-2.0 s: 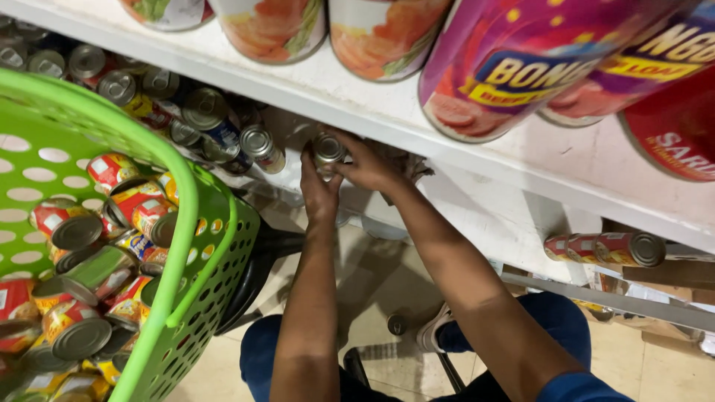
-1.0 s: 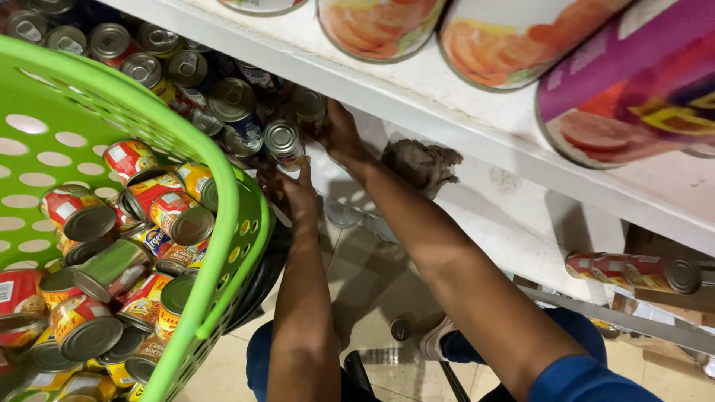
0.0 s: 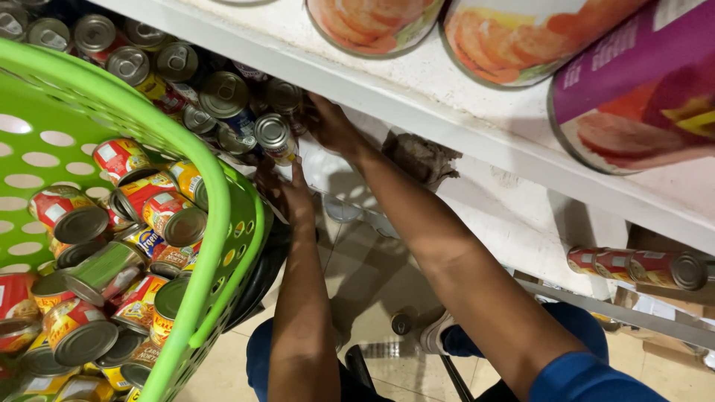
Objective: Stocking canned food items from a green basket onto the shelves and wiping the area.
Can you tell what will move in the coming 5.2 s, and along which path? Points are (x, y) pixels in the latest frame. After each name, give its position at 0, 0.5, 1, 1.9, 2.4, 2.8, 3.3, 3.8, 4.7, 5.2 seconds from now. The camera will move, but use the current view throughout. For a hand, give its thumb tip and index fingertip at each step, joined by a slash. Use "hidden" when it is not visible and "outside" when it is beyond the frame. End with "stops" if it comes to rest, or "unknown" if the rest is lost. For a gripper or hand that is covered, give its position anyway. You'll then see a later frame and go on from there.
yellow-labelled can with silver lid: (287, 103) (309, 123) stops
grey-brown cleaning rag: (422, 160) (422, 160) (415, 219) (435, 358) (429, 355) (425, 341) (539, 304) (531, 355) (469, 316) (435, 342)
small red and yellow can: (174, 219) (174, 219) (174, 219) (174, 219) (192, 217) (157, 206) outside outside outside (573, 287)
left hand: (304, 168)/(278, 162) (307, 164)/(279, 172) (396, 388)/(385, 342) (187, 204)/(146, 189) (214, 199)/(183, 189) (212, 192)/(143, 152) outside/(515, 373) outside/(549, 390) (492, 369)/(500, 366) (570, 289)/(548, 251)
right hand: (298, 123)/(291, 80) (321, 140)/(326, 95) (427, 261)/(423, 244) (441, 367)/(434, 357) (436, 380)/(430, 354) (434, 363)/(434, 348) outside/(609, 399) outside (523, 370)/(527, 340) (457, 339)/(452, 320)

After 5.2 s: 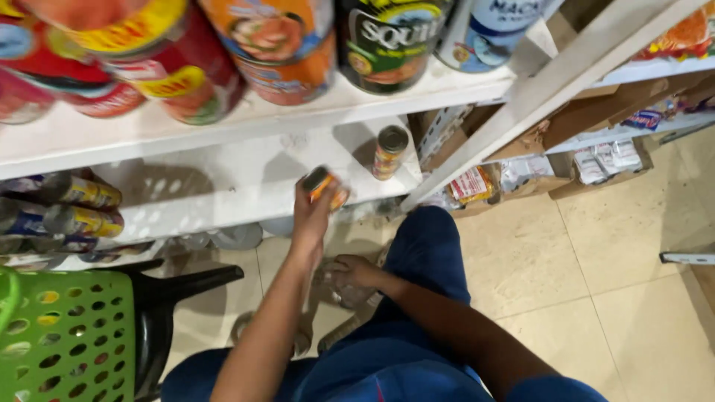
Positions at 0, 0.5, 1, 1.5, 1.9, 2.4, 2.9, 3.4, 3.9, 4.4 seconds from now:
grey-brown cleaning rag: (344, 287) (351, 292) (344, 295) (376, 284) (379, 284) (370, 285) (369, 286) (356, 260) (323, 210) (271, 229)
small red and yellow can: (325, 188) (353, 176) (365, 177) stops
small red and yellow can: hidden hidden hidden hidden hidden hidden hidden outside (169, 298) (278, 277)
left hand: (333, 189)/(314, 174) (363, 188)/(349, 161) (348, 236)/(328, 202) outside (17, 393)/(6, 376) (13, 385)/(13, 385) (34, 390)/(10, 398) outside (214, 292)/(159, 245) (313, 270)/(280, 249)
right hand: (333, 273)/(336, 262) (331, 282)/(331, 274) (334, 301)/(336, 276) (366, 287)/(367, 274) (371, 285)/(374, 277) (366, 289)/(369, 280) (362, 290)/(364, 283) (361, 264)/(354, 244) (383, 193)/(327, 172) (267, 255)/(282, 240)

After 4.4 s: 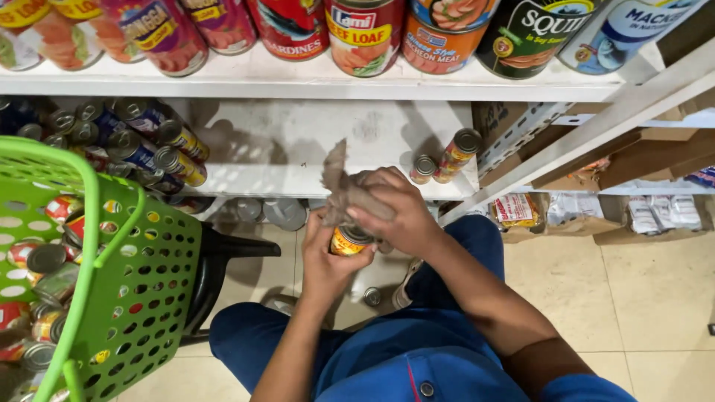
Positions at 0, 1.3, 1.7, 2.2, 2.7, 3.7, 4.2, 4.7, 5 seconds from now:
grey-brown cleaning rag: (353, 195) (390, 267) (396, 274) (401, 275) (387, 273) (409, 270) (400, 264) (390, 209) (396, 166)
small red and yellow can: (352, 239) (413, 161) (424, 157) stops
small red and yellow can: hidden hidden hidden hidden hidden hidden hidden (246, 210) (332, 210)
left hand: (375, 244)/(350, 219) (419, 177)/(395, 154) (426, 175)/(420, 141) (428, 175)/(417, 144) (414, 193)/(390, 150) (60, 292)/(26, 308) unknown
right hand: (346, 218)/(359, 208) (388, 240)/(382, 241) (379, 257)/(386, 250) (376, 257)/(383, 251) (377, 271)/(381, 257) (405, 276)/(405, 260) (390, 263)/(391, 251) (389, 196)/(397, 179) (416, 177)/(420, 151)

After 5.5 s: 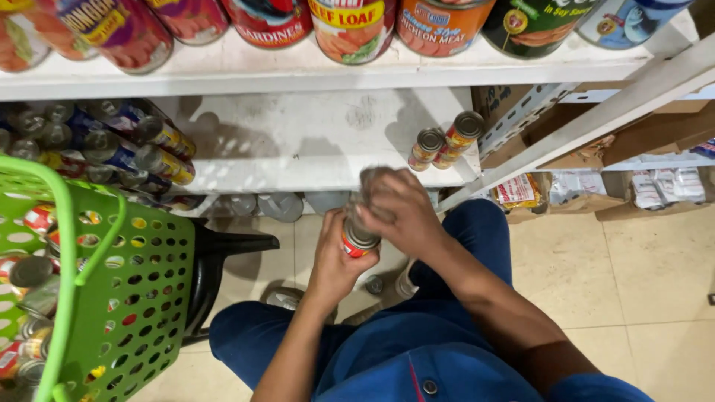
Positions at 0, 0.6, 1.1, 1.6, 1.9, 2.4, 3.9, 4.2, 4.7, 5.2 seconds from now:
grey-brown cleaning rag: (374, 199) (352, 209) (360, 221) (397, 271) (399, 271) (395, 273) (397, 274) (399, 274) (403, 274) (394, 268)
small red and yellow can: (359, 237) (350, 232) (378, 184) (400, 147) (413, 137) (420, 141) (424, 144) (425, 144) (425, 142) (438, 134)
left hand: (379, 251)/(359, 215) (379, 246)/(360, 215) (341, 204)/(367, 199) (412, 149)/(388, 138) (427, 156)/(405, 127) (425, 158)/(411, 127) (429, 165)/(414, 130) (429, 166)/(413, 133) (429, 171)/(410, 127) (228, 236)/(211, 206)
right hand: (355, 217)/(371, 218) (353, 243)/(365, 241) (365, 216)/(359, 206) (387, 257)/(387, 259) (383, 263)/(396, 266) (379, 262)/(389, 265) (380, 265)/(393, 268) (382, 265)/(396, 269) (385, 263)/(395, 267) (394, 277)/(382, 259)

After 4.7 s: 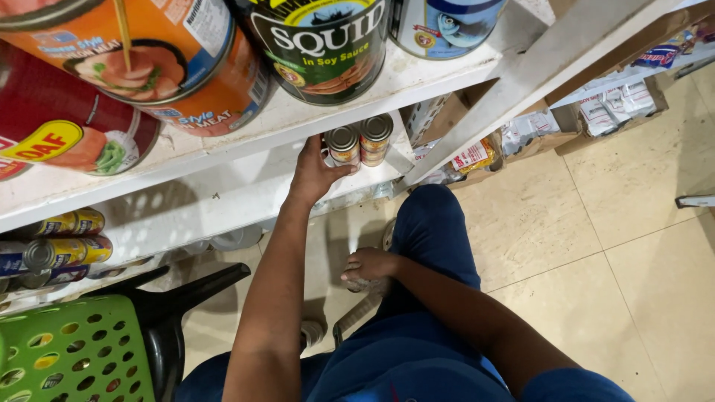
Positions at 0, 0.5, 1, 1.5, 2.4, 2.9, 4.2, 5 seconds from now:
grey-brown cleaning rag: (363, 279) (359, 270) (375, 265) (384, 260) (228, 275) (229, 253) (354, 266) (360, 268)
small red and yellow can: hidden hidden hidden hidden (220, 280) (222, 290) (314, 171) (324, 164)
left hand: (357, 171)/(326, 128) (116, 329)/(85, 301) outside outside (240, 273)/(241, 255) (272, 274)/(217, 253) (324, 187)/(302, 165) (331, 176)/(320, 147)
right hand: (341, 274)/(355, 273) (360, 280)/(346, 263) (362, 267)/(367, 255) (363, 267)/(369, 251) (247, 282)/(232, 250) (242, 271)/(220, 231) (355, 271)/(349, 256) (352, 277)/(354, 260)

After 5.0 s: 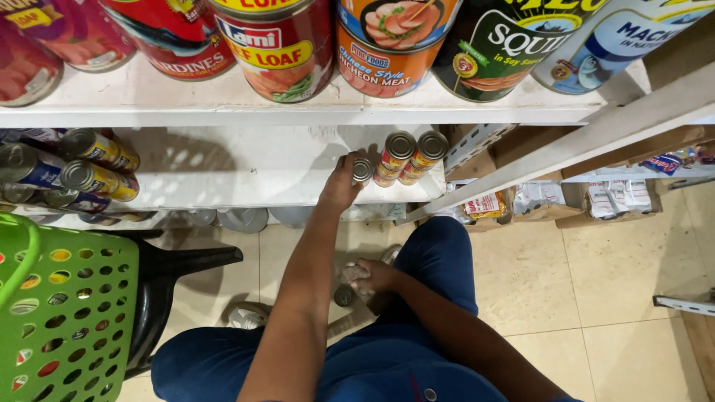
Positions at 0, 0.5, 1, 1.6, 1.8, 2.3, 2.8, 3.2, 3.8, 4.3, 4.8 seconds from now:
grey-brown cleaning rag: (360, 279) (361, 282) (373, 263) (335, 273) (330, 274) (320, 265) (196, 255) (248, 227) (296, 245) (349, 290) (363, 281)
small red and yellow can: hidden hidden hidden hidden hidden outside (195, 268) (283, 272) (290, 266) (337, 172) (360, 166)
left hand: (361, 184)/(359, 154) (305, 218)/(294, 181) outside (42, 303)/(35, 313) (23, 320)/(43, 309) outside (208, 293)/(212, 265) (306, 286)/(275, 262) (272, 258)/(305, 249) (358, 188)/(331, 161) (370, 186)/(359, 152)
right hand: (351, 286)/(355, 271) (352, 288)/(353, 268) (365, 262)/(360, 238) (329, 278)/(324, 256) (325, 280)/(320, 257) (313, 274)/(314, 237) (212, 322)/(198, 228) (245, 221)/(263, 208) (302, 243)/(308, 238) (336, 284)/(342, 270) (344, 269)/(355, 262)

